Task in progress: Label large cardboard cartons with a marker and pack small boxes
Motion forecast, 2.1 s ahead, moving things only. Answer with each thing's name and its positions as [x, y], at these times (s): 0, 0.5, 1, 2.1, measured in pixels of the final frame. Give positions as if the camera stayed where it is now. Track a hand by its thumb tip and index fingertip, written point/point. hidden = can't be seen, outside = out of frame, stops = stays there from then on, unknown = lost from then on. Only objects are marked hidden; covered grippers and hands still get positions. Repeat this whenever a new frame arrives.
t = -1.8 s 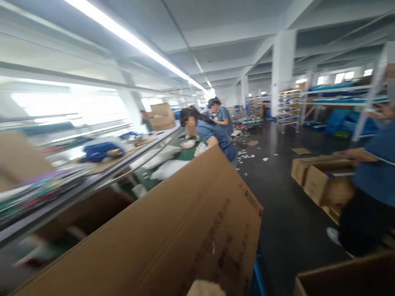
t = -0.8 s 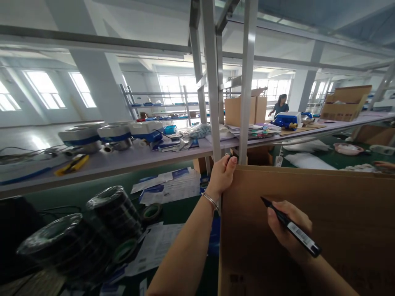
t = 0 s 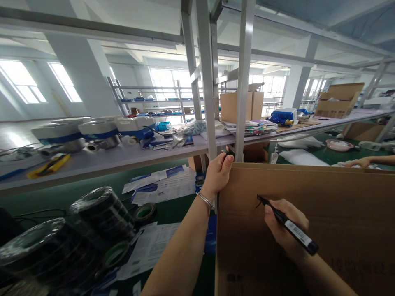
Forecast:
black marker pen: [288, 224] [308, 223] [309, 223] [318, 227]
large cardboard carton: [307, 230] [316, 231] stops
right hand: [270, 212]/[273, 206] [285, 209]/[289, 204] [285, 210]/[288, 206] [292, 211]/[295, 208]

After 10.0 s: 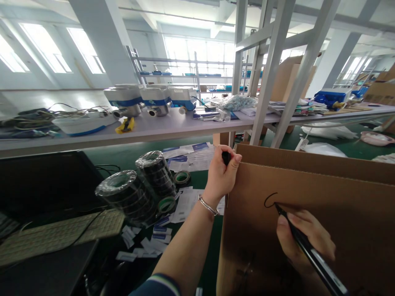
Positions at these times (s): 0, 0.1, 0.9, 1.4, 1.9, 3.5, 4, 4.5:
black marker pen: [309, 251] [305, 250] [344, 245] [354, 249] [351, 247] outside hidden hidden
large cardboard carton: [312, 224] [312, 224] [342, 230] [342, 229] [342, 229] [344, 182] hidden hidden
right hand: [280, 219]/[288, 218] [276, 219]/[283, 217] [307, 212]/[321, 211] [313, 213]/[328, 213] [311, 212]/[324, 212] outside unknown

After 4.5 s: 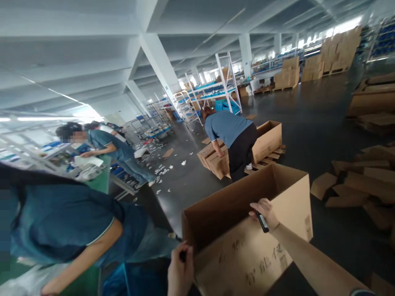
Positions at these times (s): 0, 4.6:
large cardboard carton: [250, 230] [333, 249]
right hand: [252, 214]/[252, 209] outside

